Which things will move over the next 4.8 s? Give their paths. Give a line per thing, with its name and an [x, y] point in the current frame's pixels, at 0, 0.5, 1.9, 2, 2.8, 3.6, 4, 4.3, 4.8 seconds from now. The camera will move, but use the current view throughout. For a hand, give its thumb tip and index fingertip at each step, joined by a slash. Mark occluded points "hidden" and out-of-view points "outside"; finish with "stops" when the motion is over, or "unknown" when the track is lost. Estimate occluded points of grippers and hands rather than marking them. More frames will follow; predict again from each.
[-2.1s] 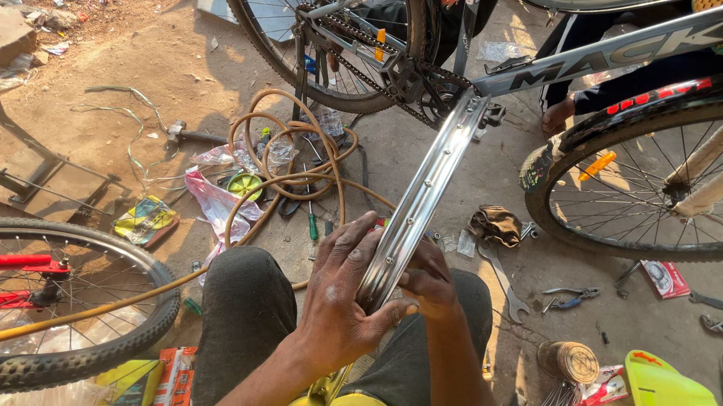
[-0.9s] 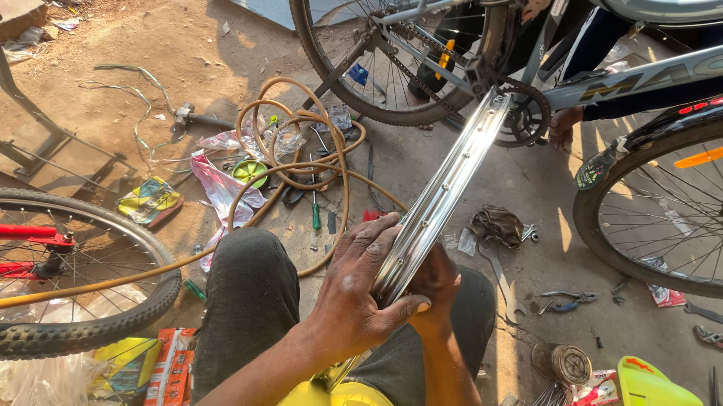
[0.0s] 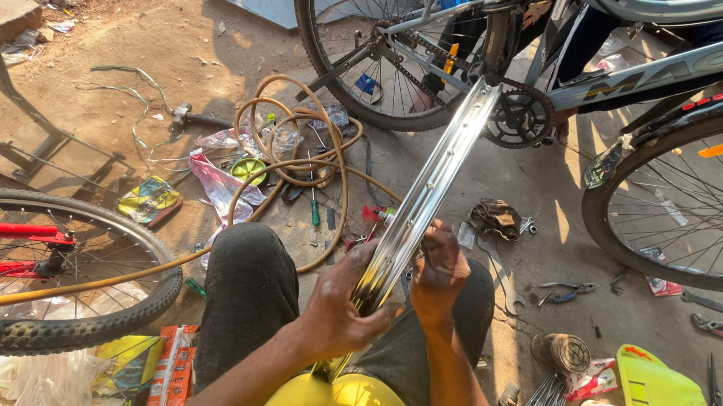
chrome spoked bicycle wheel: [407, 231] [426, 246] [428, 267] [424, 267] [413, 266] [405, 264] [411, 262] stops
left hand: [399, 307]/[390, 244] [397, 348]/[388, 282] [422, 338]/[399, 255] [424, 336]/[401, 251] [418, 346]/[393, 258] [417, 352]/[389, 257] [416, 351]/[388, 261] [415, 358]/[388, 262] [404, 341]/[390, 268]
right hand: [409, 243]/[417, 234] [417, 276]/[423, 260] [423, 321]/[440, 283] [427, 329]/[440, 283] [402, 325]/[404, 295] [395, 335]/[403, 303] [376, 309]/[391, 278] [409, 325]/[400, 288] [405, 313]/[409, 294]

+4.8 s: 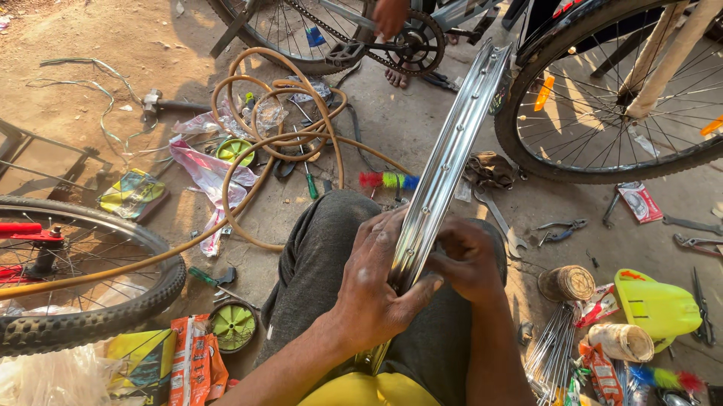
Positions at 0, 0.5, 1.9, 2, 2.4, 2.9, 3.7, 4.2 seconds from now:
chrome spoked bicycle wheel: [426, 211] [421, 204] [411, 196] [413, 197] [419, 195] [415, 191] [413, 192] [413, 202]
left hand: [432, 284]/[411, 213] [427, 273]/[390, 205] [430, 281]/[385, 202] [430, 281]/[387, 203] [433, 282]/[388, 206] [429, 287]/[386, 212] [430, 276]/[381, 196] [428, 272]/[389, 203]
right hand: [423, 263]/[425, 245] [429, 238]/[416, 219] [406, 257]/[398, 220] [406, 254]/[405, 210] [378, 252]/[386, 228] [405, 272]/[385, 239] [399, 251]/[388, 233] [380, 257]/[387, 238]

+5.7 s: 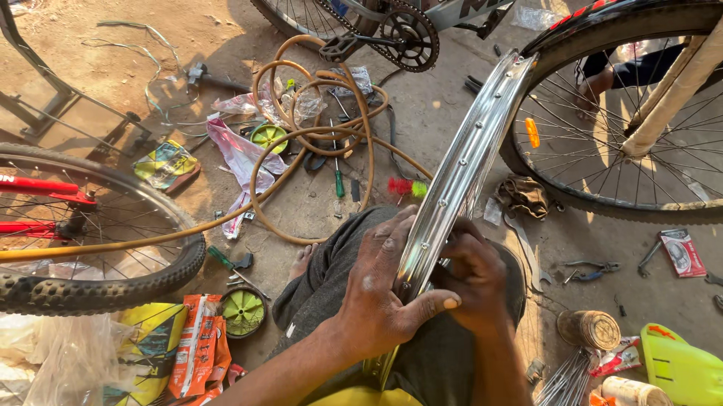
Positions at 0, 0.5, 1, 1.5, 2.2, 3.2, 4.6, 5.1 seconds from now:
chrome spoked bicycle wheel: [438, 217] [443, 215] [464, 217] [532, 233] [541, 191] [535, 187] [513, 142] [513, 133]
left hand: [455, 305]/[413, 215] [446, 294]/[405, 216] [465, 309]/[431, 226] [534, 319]/[527, 223] [529, 284]/[535, 202] [521, 271]/[538, 186] [509, 187]/[523, 144] [501, 175]/[526, 117]
right hand: [426, 270]/[437, 255] [414, 257]/[431, 229] [419, 265]/[422, 241] [510, 289]/[497, 242] [514, 267]/[502, 247] [516, 252]/[514, 236] [484, 195]/[482, 182] [503, 173]/[517, 162]

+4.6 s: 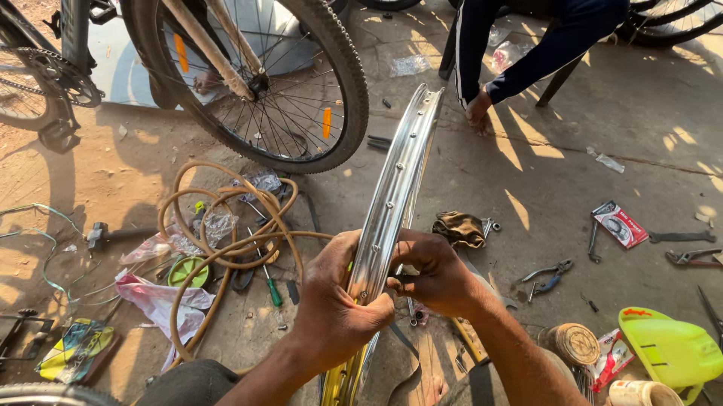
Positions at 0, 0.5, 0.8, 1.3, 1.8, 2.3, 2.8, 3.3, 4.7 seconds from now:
chrome spoked bicycle wheel: [382, 235] [380, 224] [382, 231] [392, 228] [384, 233] [378, 231] [370, 240] [367, 241] [375, 249]
left hand: [388, 292]/[383, 243] [378, 279]/[373, 218] [400, 297]/[362, 215] [420, 305]/[379, 221] [420, 302]/[378, 225] [399, 291]/[373, 229] [381, 291]/[358, 227] [391, 283]/[356, 220] [404, 309]/[378, 248]
right hand: [383, 291]/[377, 277] [395, 256]/[402, 242] [398, 266]/[397, 240] [408, 284]/[383, 248] [374, 271]/[387, 240] [384, 271]/[390, 255] [390, 261]/[382, 242] [401, 272]/[389, 242] [387, 301]/[386, 266]

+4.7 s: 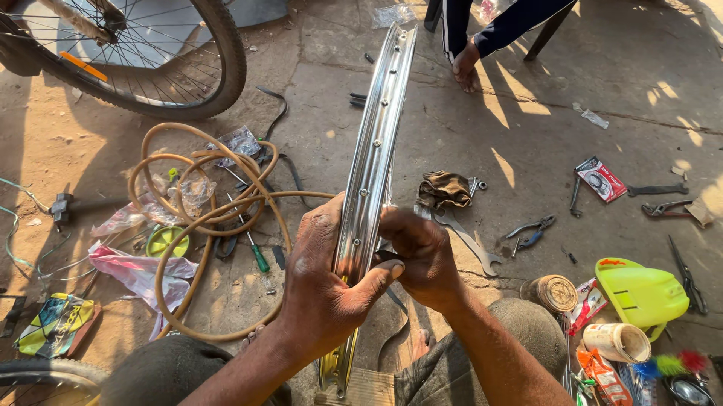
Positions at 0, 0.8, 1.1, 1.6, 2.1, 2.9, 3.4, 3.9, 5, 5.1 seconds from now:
chrome spoked bicycle wheel: [364, 212] [374, 210] [370, 209] [368, 213] [376, 213] [382, 209] [397, 212] [388, 205] [379, 210] [374, 214]
left hand: [393, 274]/[367, 209] [392, 280]/[373, 214] [395, 279]/[367, 218] [396, 282]/[370, 223] [399, 286]/[369, 216] [390, 287]/[352, 195] [398, 293]/[363, 206] [383, 296]/[367, 210] [403, 296]/[365, 212] [410, 298]/[366, 208]
right hand: [376, 266]/[375, 231] [373, 277]/[381, 258] [379, 270]/[375, 243] [375, 266]/[365, 230] [369, 266]/[371, 244] [396, 238]/[377, 219] [380, 249]/[385, 222] [382, 263]/[376, 234] [356, 291]/[370, 246] [432, 274]/[378, 247]

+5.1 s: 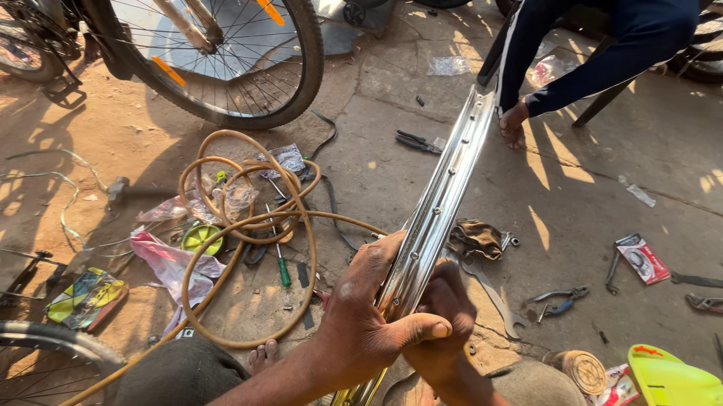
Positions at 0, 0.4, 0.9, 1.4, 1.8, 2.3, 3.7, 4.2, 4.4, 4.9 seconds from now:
chrome spoked bicycle wheel: [420, 242] [403, 250] [422, 247] [420, 245] [419, 255] [414, 263] [416, 266] [417, 266] [410, 268] [429, 256]
left hand: [447, 331]/[413, 235] [421, 316]/[402, 239] [431, 332]/[412, 240] [413, 324]/[407, 243] [422, 324]/[410, 233] [418, 322]/[420, 239] [424, 342]/[406, 252] [424, 342]/[412, 257] [410, 335]/[413, 262] [419, 340]/[420, 295]
right hand: [471, 311]/[418, 275] [410, 316]/[399, 299] [403, 331]/[394, 300] [438, 244]/[444, 240] [424, 278]/[412, 252] [427, 291]/[423, 270] [383, 322]/[386, 286] [413, 312]/[409, 260] [429, 285]/[418, 266] [456, 284]/[456, 267]

